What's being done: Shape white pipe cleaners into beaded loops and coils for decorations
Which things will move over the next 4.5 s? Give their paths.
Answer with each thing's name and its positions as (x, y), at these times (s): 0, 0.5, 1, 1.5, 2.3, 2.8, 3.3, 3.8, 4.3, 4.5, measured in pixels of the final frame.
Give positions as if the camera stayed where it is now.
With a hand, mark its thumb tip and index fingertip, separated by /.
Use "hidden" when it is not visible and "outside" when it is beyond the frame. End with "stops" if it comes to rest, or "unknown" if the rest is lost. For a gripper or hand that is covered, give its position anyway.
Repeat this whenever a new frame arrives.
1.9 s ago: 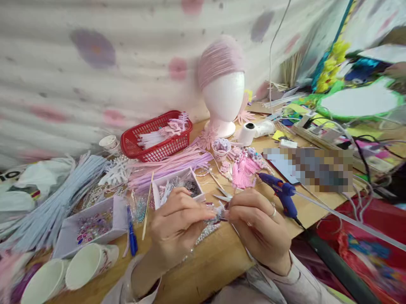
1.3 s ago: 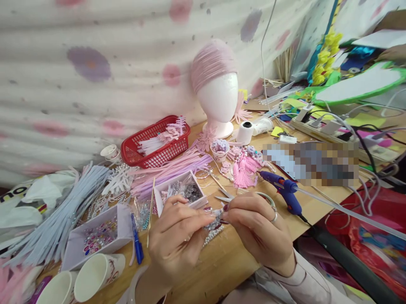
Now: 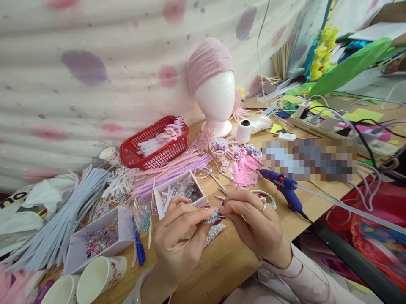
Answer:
beaded white pipe cleaner coil: (214, 216) (207, 205) (211, 197) (209, 187) (197, 224) (199, 238) (201, 234) (202, 232) (198, 223) (196, 223)
left hand: (204, 214)/(216, 215) (207, 205)/(212, 198) (162, 194)/(153, 187) (150, 190)/(155, 180) (184, 230)/(176, 235) (188, 243)/(179, 252) (188, 237)/(183, 243) (182, 235)/(187, 239) (186, 228)/(181, 237) (183, 225)/(180, 235)
right hand: (228, 208)/(221, 214) (214, 204)/(215, 221) (213, 201)/(217, 215) (206, 197)/(220, 210) (205, 219)/(193, 226) (208, 222)/(190, 231) (211, 218)/(193, 223) (211, 218)/(193, 221) (205, 221)/(194, 222) (204, 224)/(194, 224)

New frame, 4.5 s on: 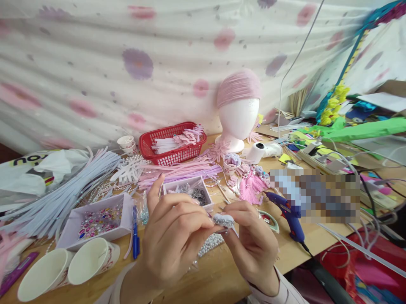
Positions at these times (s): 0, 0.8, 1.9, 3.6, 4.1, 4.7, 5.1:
beaded white pipe cleaner coil: (223, 220) (241, 194) (238, 204) (217, 200) (196, 199) hidden hidden
left hand: (215, 218)/(211, 226) (200, 206)/(204, 210) (242, 224)/(248, 209) (124, 245)/(130, 272) (160, 243)/(161, 251) (145, 252)/(147, 249) (184, 252)/(181, 244)
right hand: (224, 225)/(219, 221) (245, 205)/(237, 205) (245, 218)/(241, 217) (219, 208)/(217, 211) (209, 190)/(207, 189) (246, 185)/(231, 205) (248, 195)/(223, 201)

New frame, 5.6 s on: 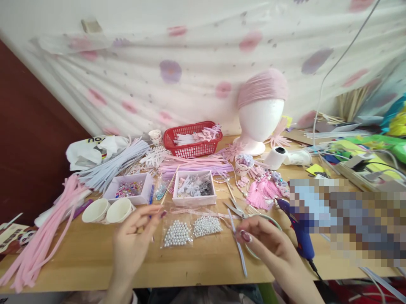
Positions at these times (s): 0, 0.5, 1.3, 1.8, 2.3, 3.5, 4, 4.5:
left hand: (162, 213)/(159, 208) (143, 229)/(143, 231) (115, 218)/(119, 219) (99, 214)/(99, 215) (105, 214)/(95, 207) (167, 204)/(168, 195) (163, 206)/(162, 198) (164, 205)/(163, 198)
right hand: (242, 231)/(237, 231) (241, 230)/(240, 237) (228, 215)/(227, 218) (239, 205)/(237, 207) (252, 211)/(238, 213) unknown

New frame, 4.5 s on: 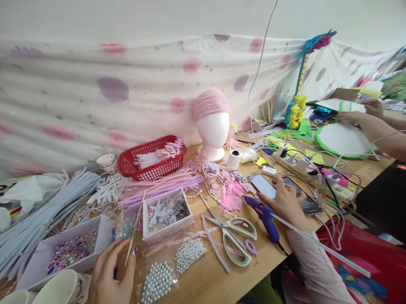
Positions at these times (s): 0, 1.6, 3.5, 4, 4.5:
wooden skewer stick: (136, 227) (139, 226) hidden hidden (143, 220)
black smartphone: hidden (295, 191) (271, 188) stops
left hand: (133, 252)/(129, 242) (134, 255)/(132, 251) unknown

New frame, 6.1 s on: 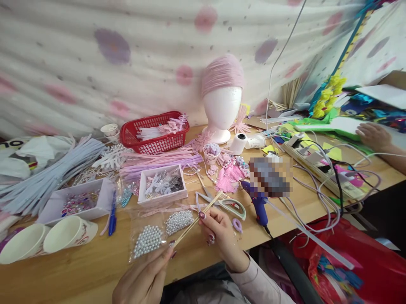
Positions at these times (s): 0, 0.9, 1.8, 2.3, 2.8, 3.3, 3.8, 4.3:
wooden skewer stick: (195, 221) (163, 216) (158, 230) (163, 235) (161, 230) (162, 235) (154, 239) (148, 246)
left hand: (163, 254)/(176, 250) (141, 232)/(139, 229) (123, 219)/(130, 232) (133, 212)/(125, 243) (134, 206)/(124, 237) (133, 212)/(122, 242) (127, 215)/(116, 239) (119, 216)/(115, 234)
right hand: (200, 210)/(200, 223) (194, 214)/(201, 236) (168, 232)/(165, 232) (175, 230)/(174, 242) (179, 234)/(168, 233) (176, 234)/(168, 239) (166, 240)/(159, 245) (156, 249)/(157, 250)

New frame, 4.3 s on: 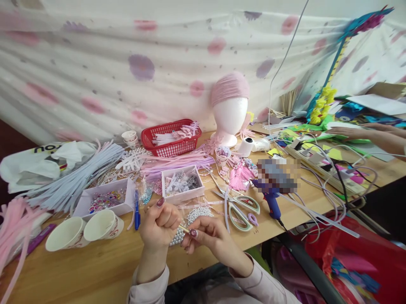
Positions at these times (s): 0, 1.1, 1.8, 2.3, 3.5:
wooden skewer stick: (184, 229) (191, 219) (192, 212) (190, 206) (207, 201)
left hand: (165, 200)/(153, 221) (176, 191)/(162, 214) (172, 193)/(165, 222) (157, 196)/(153, 222) (191, 222)/(199, 219)
right hand: (191, 232)/(188, 237) (193, 222)/(195, 227) (195, 213)/(199, 219) (197, 217)/(204, 218) (199, 210)/(200, 227)

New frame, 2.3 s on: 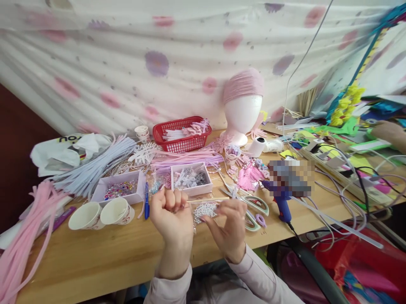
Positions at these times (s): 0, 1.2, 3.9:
wooden skewer stick: (200, 201) (216, 198) (160, 221)
left hand: (169, 188)/(164, 212) (199, 217)/(207, 214) (151, 227)/(145, 242)
right hand: (206, 212)/(212, 213) (208, 205)/(208, 222) (196, 189)/(187, 182)

